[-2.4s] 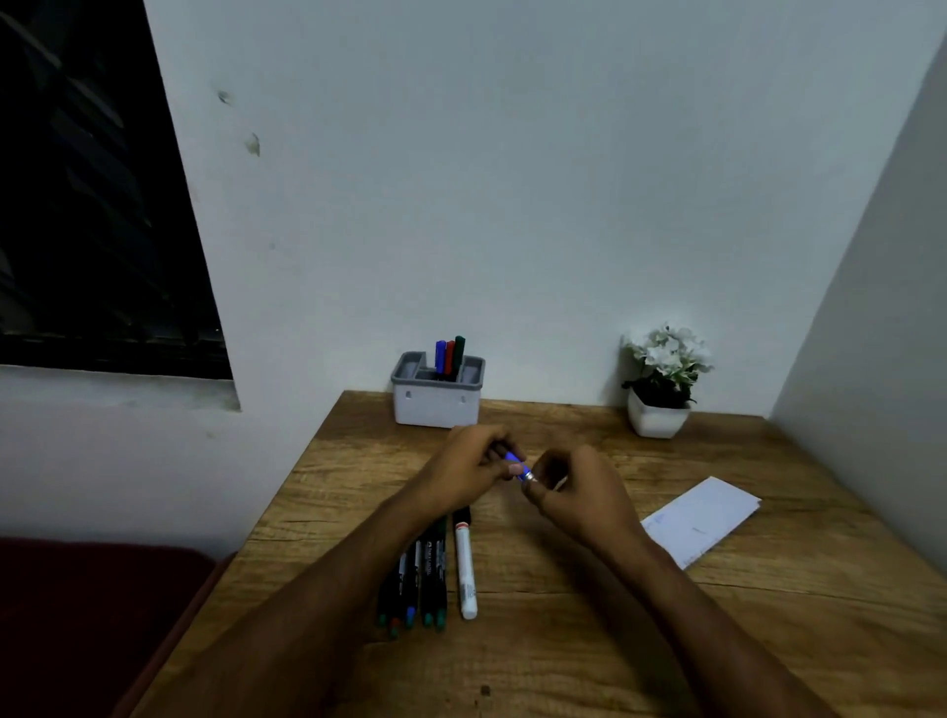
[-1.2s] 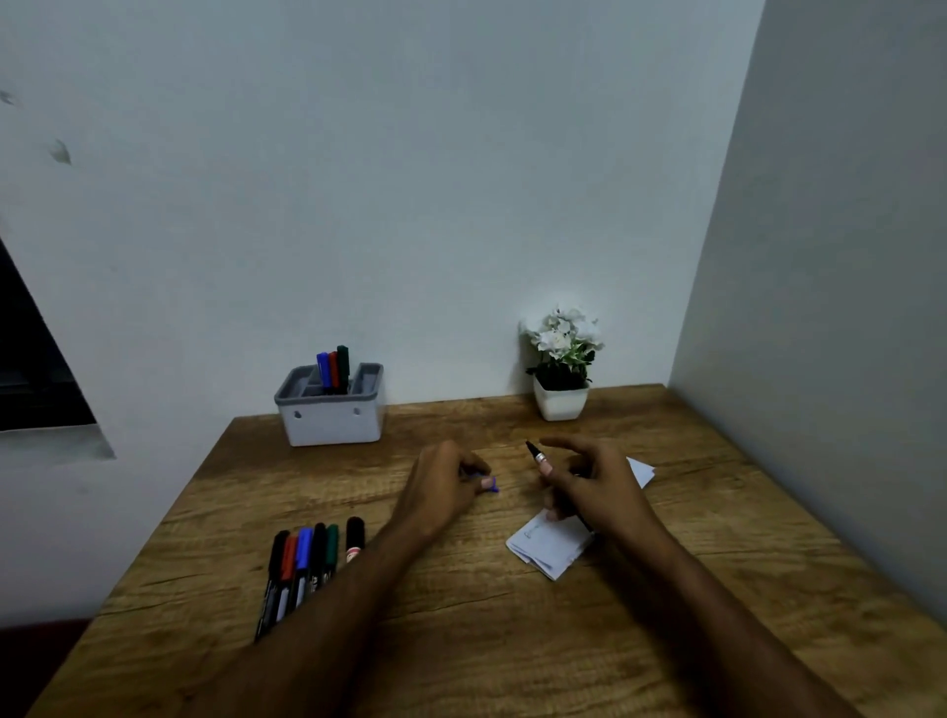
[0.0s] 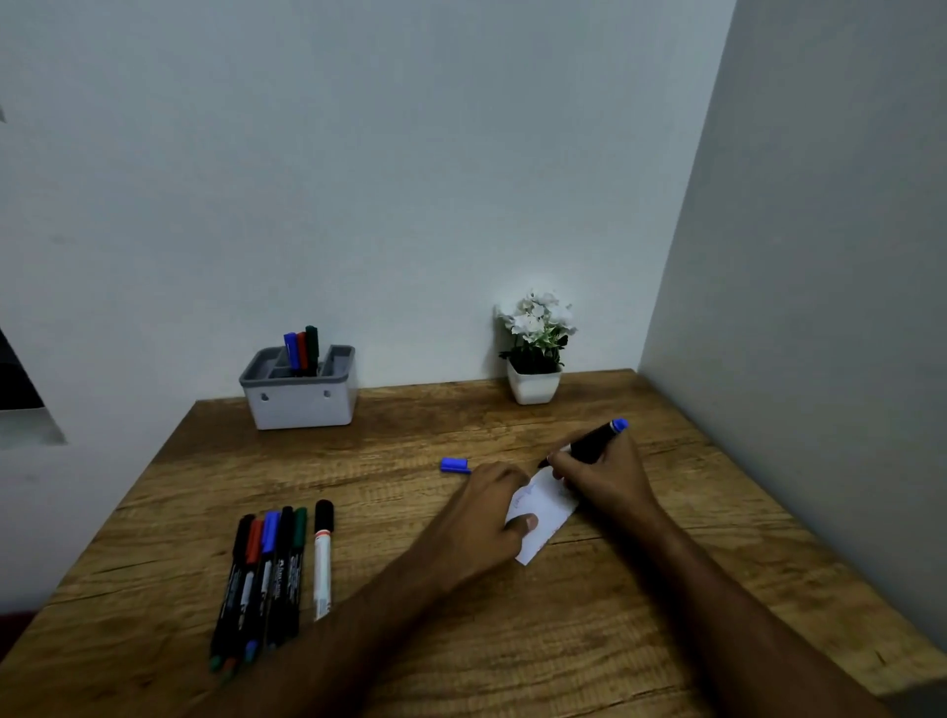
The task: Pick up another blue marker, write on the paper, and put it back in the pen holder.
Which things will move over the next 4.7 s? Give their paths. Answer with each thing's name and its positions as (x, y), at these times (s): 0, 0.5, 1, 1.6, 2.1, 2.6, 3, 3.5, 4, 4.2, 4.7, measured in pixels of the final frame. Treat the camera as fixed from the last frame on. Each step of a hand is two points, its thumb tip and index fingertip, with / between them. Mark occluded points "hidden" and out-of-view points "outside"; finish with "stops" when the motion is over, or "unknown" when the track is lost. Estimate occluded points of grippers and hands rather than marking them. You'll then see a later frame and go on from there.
thick blue marker: (586, 444) (578, 447) (582, 448) (584, 444) (588, 443) (597, 431) (569, 427) (553, 429) (549, 424) (544, 420) (507, 422)
blue marker cap: (454, 465) (454, 465) (454, 465) (454, 465) (454, 465) (454, 465) (458, 464) (471, 448) (494, 437) (489, 432) (454, 430)
left hand: (535, 511)/(533, 474) (535, 509)/(533, 467) (536, 508)/(533, 468) (536, 509)/(533, 472) (536, 510)/(533, 472) (527, 491)/(523, 473) (452, 464)/(461, 449) (471, 461)/(481, 445) (483, 446)/(498, 428) (483, 441)/(498, 418) (462, 444)/(471, 423)
right hand: (553, 459)/(553, 454) (548, 466)/(547, 465) (551, 466)/(551, 466) (553, 461)/(553, 462) (557, 458)/(557, 458) (566, 440)/(563, 445) (541, 431)/(537, 436) (532, 427)/(524, 429) (532, 417)/(525, 435) (525, 413)/(516, 429) (507, 412)/(498, 423)

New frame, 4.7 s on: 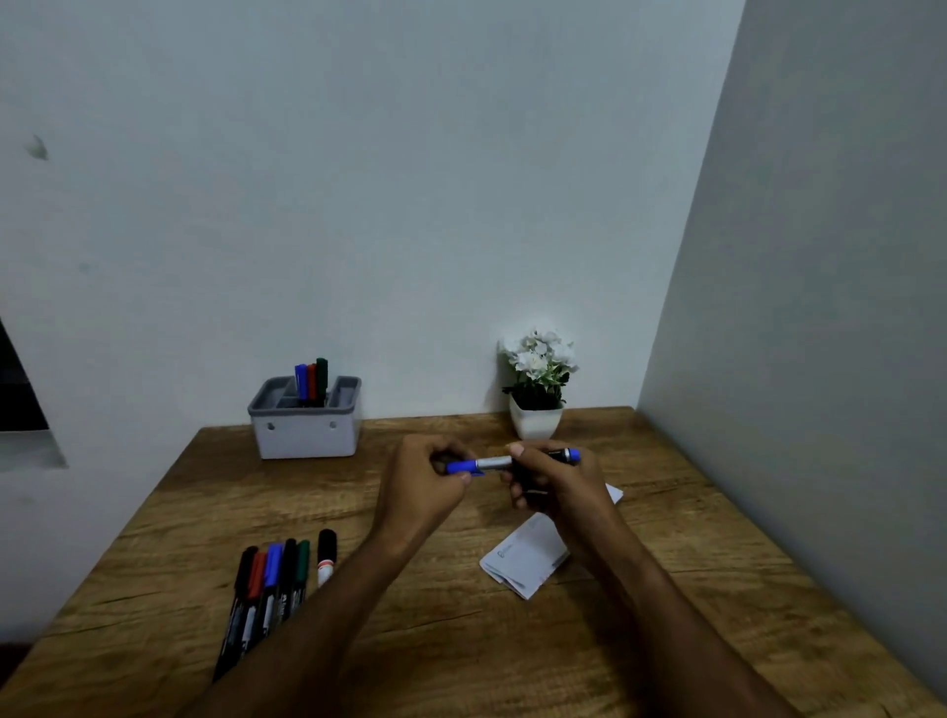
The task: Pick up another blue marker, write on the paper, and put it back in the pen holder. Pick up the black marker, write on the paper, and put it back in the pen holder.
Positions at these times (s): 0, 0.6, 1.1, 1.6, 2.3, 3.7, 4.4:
thick blue marker: (515, 460) (420, 458) (274, 401) (272, 371) (285, 397) stops
blue marker cap: (462, 466) (397, 425) (260, 373) (260, 342) (279, 382) stops
white-barreled black marker: (324, 573) (324, 573) (324, 573) (324, 573) (324, 573) (435, 490) (513, 485)
wide black marker cap: (327, 545) (327, 545) (327, 545) (327, 545) (327, 545) (402, 468) (467, 461)
left hand: (468, 480)/(477, 459) (410, 446)/(407, 426) (271, 391)/(268, 373) (266, 359)/(265, 347) (288, 403)/(272, 380) (421, 482)/(431, 467) (473, 473)/(484, 459)
right hand: (512, 450)/(503, 460) (428, 475)/(420, 468) (332, 459)/(336, 430) (332, 468)/(331, 444) (328, 478)/(324, 462) (428, 490)/(434, 510) (486, 474)/(532, 507)

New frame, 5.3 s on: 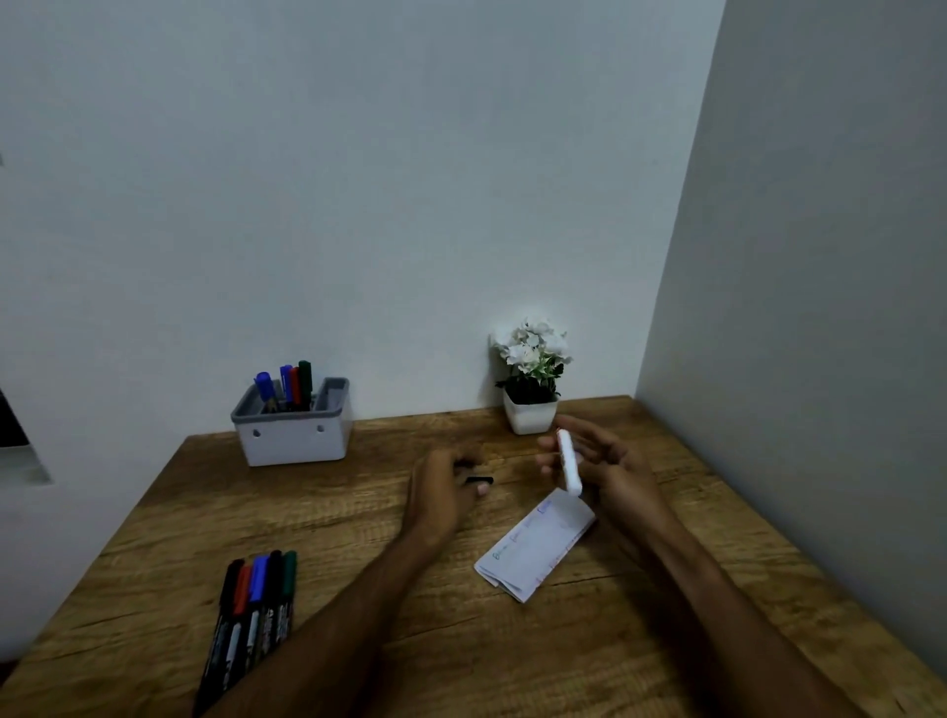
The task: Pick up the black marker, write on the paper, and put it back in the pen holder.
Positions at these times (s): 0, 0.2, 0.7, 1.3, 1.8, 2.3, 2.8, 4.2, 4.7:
white-barreled black marker: (568, 460) (619, 440) (603, 468) (593, 476) (595, 471) (600, 468) (602, 466) (576, 459) (571, 451)
wide black marker cap: (479, 480) (478, 482) (478, 482) (478, 482) (478, 482) (478, 482) (478, 482) (489, 474) (519, 463)
left hand: (489, 483)/(483, 459) (484, 484)/(497, 457) (545, 537)/(543, 496) (546, 536)/(543, 493) (547, 537)/(543, 494) (546, 537)/(541, 494) (547, 538)/(541, 494) (486, 479)/(496, 468) (499, 465)/(522, 460)
right hand: (568, 461)/(555, 424) (580, 450)/(578, 430) (572, 483)/(567, 480) (561, 494)/(562, 500) (562, 489)/(560, 491) (565, 484)/(564, 485) (569, 481)/(568, 483) (545, 459)/(542, 465) (551, 441)/(541, 462)

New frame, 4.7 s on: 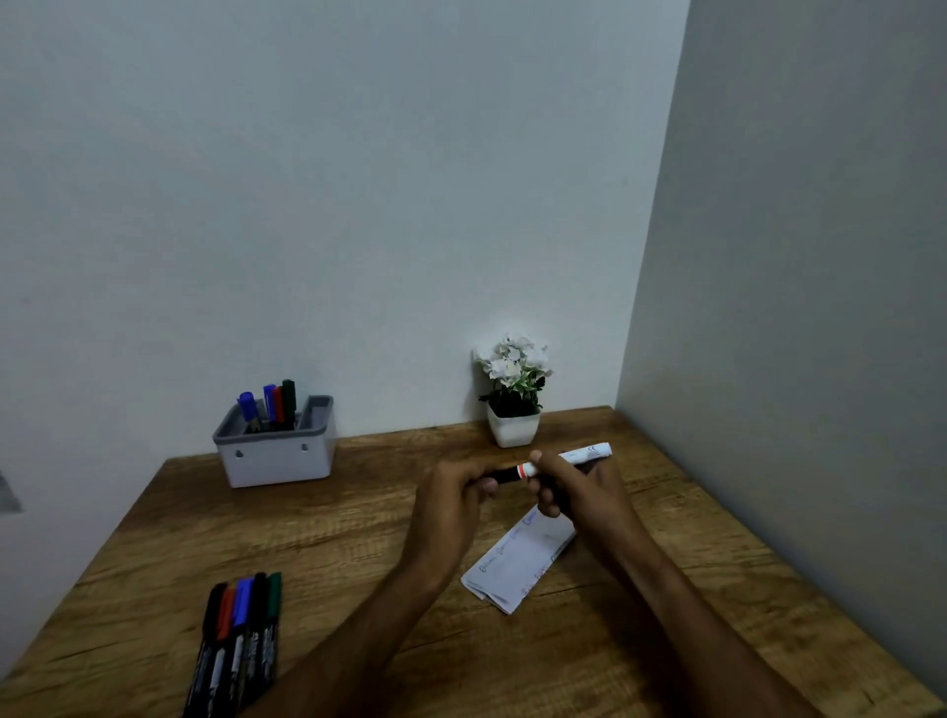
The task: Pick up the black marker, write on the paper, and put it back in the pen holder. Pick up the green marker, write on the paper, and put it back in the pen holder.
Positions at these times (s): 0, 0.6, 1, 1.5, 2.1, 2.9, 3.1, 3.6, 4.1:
white-barreled black marker: (553, 462) (501, 454) (398, 448) (315, 399) (313, 408) (312, 419) stops
wide black marker cap: (503, 475) (452, 458) (375, 423) (297, 370) (306, 393) (316, 420) stops
thin green marker: (269, 644) (269, 644) (269, 644) (269, 644) (269, 644) (269, 644) (269, 644) (298, 646) (387, 528)
green marker cap: (274, 594) (274, 594) (274, 594) (274, 594) (274, 594) (274, 594) (274, 594) (288, 584) (351, 522)
left hand: (484, 478)/(506, 472) (444, 465)/(453, 440) (380, 438)/(374, 417) (294, 379)/(298, 376) (299, 406)/(308, 396) (306, 530)/(304, 507) (278, 561)/(296, 535) (274, 572)/(300, 543) (353, 523)/(356, 513)
right hand: (534, 453)/(525, 474) (498, 450)/(489, 454) (405, 479)/(406, 469) (317, 404)/(320, 406) (347, 429)/(345, 413) (306, 526)/(301, 524) (296, 573)/(293, 582) (286, 606)/(305, 596) (375, 529)/(374, 532)

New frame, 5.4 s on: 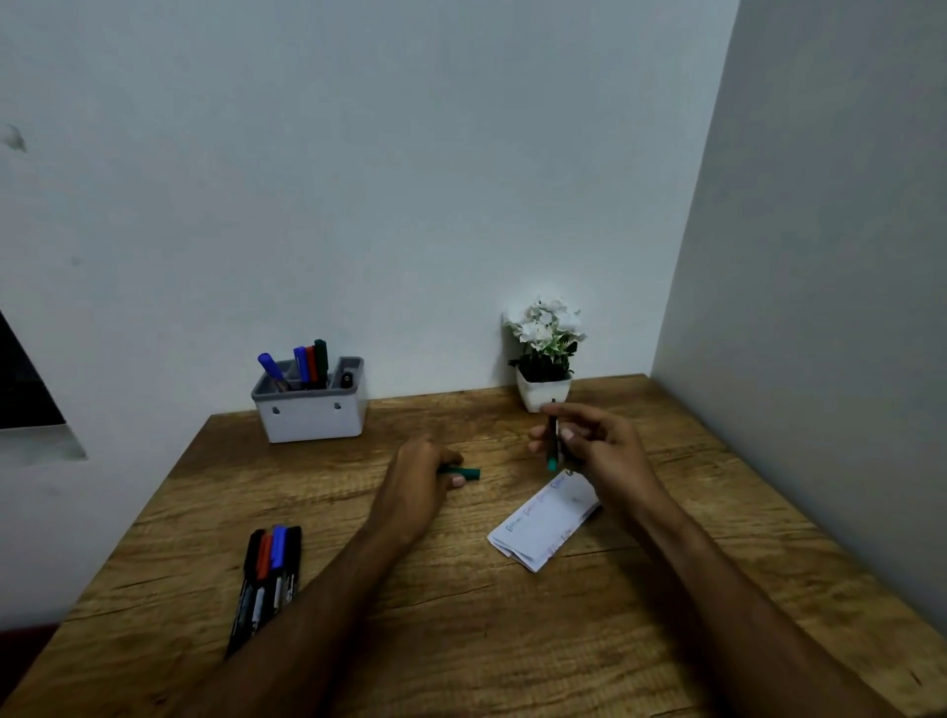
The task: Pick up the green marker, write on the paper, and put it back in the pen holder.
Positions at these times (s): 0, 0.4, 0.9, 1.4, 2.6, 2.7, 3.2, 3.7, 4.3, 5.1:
thin green marker: (553, 438) (628, 399) (630, 432) (620, 437) (627, 431) (628, 432) (634, 425) (573, 430) (562, 442) (534, 447)
green marker cap: (463, 472) (458, 471) (458, 471) (458, 471) (458, 471) (458, 471) (458, 471) (463, 473) (470, 462) (476, 457)
left hand: (465, 475)/(464, 451) (513, 464)/(533, 448) (569, 506)/(563, 471) (570, 509)/(565, 469) (570, 510)/(564, 472) (570, 509)/(564, 472) (570, 504)/(562, 464) (458, 470)/(461, 447) (462, 469)/(469, 458) (462, 464)/(481, 449)
right hand: (565, 435)/(544, 412) (613, 412)/(609, 414) (598, 442)/(593, 436) (589, 451)/(585, 450) (596, 442)/(592, 445) (596, 441)/(592, 444) (601, 433)/(596, 434) (536, 439)/(538, 438) (532, 441)/(532, 444) (494, 449)/(499, 454)

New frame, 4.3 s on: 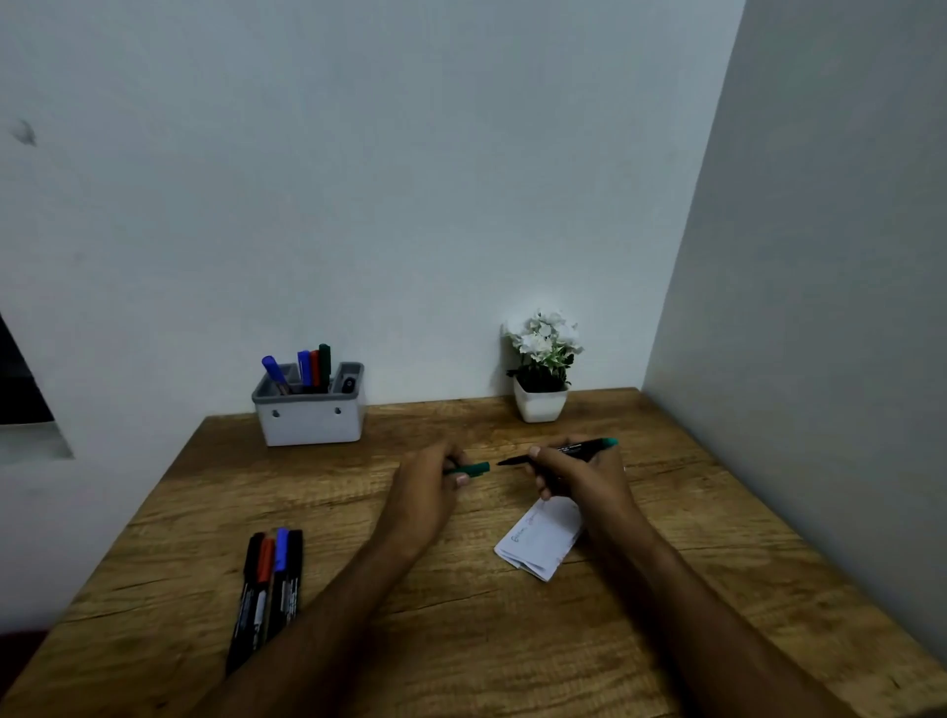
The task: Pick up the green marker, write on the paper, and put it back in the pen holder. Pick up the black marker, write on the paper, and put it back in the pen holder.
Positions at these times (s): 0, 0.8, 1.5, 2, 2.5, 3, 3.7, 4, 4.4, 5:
thin green marker: (561, 452) (534, 456) (391, 438) (258, 391) (251, 376) (271, 390) stops
green marker cap: (472, 469) (480, 464) (368, 412) (236, 366) (234, 355) (269, 380) stops
thin black marker: (290, 594) (290, 594) (290, 594) (290, 594) (290, 594) (290, 594) (290, 594) (318, 600) (378, 485) (482, 471)
slim black marker cap: (294, 549) (294, 549) (294, 549) (294, 549) (294, 549) (294, 549) (294, 549) (303, 543) (346, 469) (442, 457)
left hand: (463, 476)/(470, 465) (465, 471)/(483, 457) (378, 424)/(376, 408) (240, 380)/(240, 359) (240, 365)/(241, 355) (255, 392)/(247, 378) (292, 531)/(308, 505) (291, 533)/(309, 505) (358, 487)/(366, 469) (453, 473)/(464, 460)
right hand: (533, 450)/(532, 453) (496, 457)/(501, 462) (386, 449)/(387, 446) (294, 421)/(298, 399) (279, 420)/(280, 399) (288, 440)/(286, 423) (290, 547)/(305, 553) (302, 552)/(320, 546) (364, 487)/(375, 485) (459, 467)/(475, 494)

